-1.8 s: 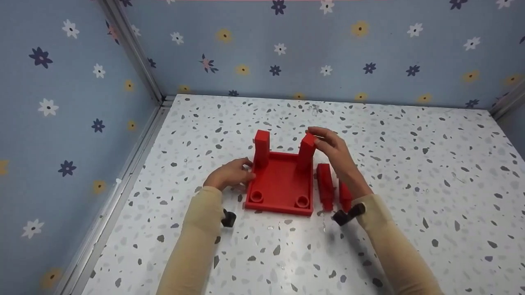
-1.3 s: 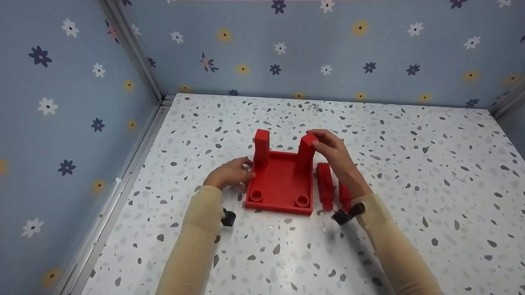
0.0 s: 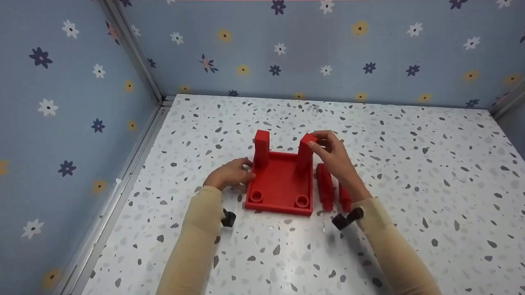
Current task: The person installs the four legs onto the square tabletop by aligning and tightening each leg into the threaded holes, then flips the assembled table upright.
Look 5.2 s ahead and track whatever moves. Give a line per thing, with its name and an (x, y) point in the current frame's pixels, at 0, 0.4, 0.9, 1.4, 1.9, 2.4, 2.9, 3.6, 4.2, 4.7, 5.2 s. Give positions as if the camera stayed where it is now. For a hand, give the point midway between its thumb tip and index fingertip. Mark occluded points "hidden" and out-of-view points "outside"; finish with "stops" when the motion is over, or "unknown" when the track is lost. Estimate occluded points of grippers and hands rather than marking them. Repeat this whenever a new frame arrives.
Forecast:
right hand: (303, 135) (303, 132) (303, 134) (304, 136) (303, 137) (303, 136) (303, 135) (305, 134) (321, 135) (332, 144) (344, 147)

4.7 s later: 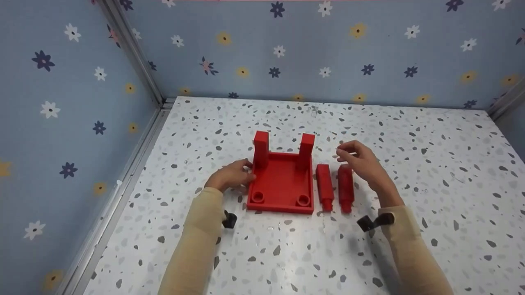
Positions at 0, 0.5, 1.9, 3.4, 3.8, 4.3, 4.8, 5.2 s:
red table leg: (345, 188) (345, 188) (346, 188) (345, 171) (337, 169) (319, 165) (303, 167) (290, 170)
right hand: (331, 145) (343, 148) (336, 172) (339, 148) (333, 146) (317, 145) (300, 148) (288, 153)

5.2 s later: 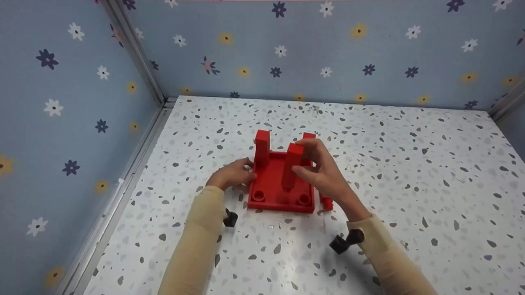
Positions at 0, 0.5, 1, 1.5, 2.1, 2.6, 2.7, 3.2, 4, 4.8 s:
red table leg: (291, 166) (276, 174) (261, 180) (258, 183) stops
right hand: (288, 152) (272, 162) (259, 169) (254, 172) (253, 172) (248, 170) (248, 170) (250, 170) (251, 166) (251, 171)

